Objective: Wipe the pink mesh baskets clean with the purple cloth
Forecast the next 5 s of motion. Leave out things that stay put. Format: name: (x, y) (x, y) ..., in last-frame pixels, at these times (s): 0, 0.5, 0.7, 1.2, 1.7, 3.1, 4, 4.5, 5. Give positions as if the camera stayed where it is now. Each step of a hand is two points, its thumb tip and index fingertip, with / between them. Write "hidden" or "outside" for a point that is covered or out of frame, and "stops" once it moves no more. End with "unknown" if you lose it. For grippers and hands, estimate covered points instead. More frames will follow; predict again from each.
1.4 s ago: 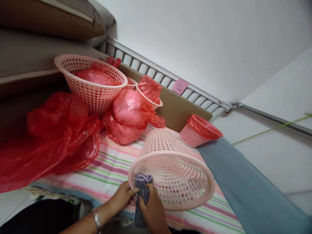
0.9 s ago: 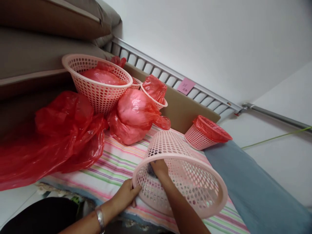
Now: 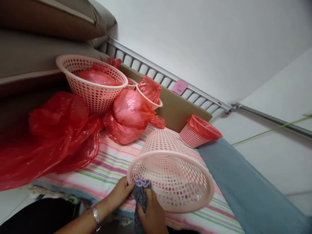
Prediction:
empty pink mesh basket: (168, 172) (170, 172) (171, 171) (171, 176) (172, 178) (172, 178) (170, 176) (170, 178) (172, 179)
purple cloth: (141, 198) (148, 166) (150, 162) (148, 176) (141, 199) (142, 197) (151, 163) (139, 197) (147, 172)
left hand: (138, 180)/(136, 189) (137, 177)/(135, 183) (137, 177)/(136, 180) (142, 187)/(142, 199) (141, 188)/(139, 194) (139, 179)/(137, 186) (138, 178)/(136, 189) (139, 180)/(137, 191) (136, 177)/(135, 185)
right hand: (143, 201)/(143, 189) (149, 159)/(152, 155) (151, 151)/(153, 149) (149, 168)/(152, 163) (142, 206)/(144, 192) (143, 199)/(145, 189) (152, 155)/(155, 154) (141, 202)/(142, 189) (148, 165)/(152, 159)

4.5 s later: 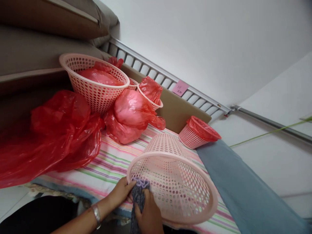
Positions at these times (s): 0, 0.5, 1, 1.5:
purple cloth: (139, 197) (147, 172) (151, 165) (141, 191)
right hand: (140, 202)/(141, 189) (148, 165)/(151, 160) (151, 154)/(152, 152) (142, 193)/(144, 183)

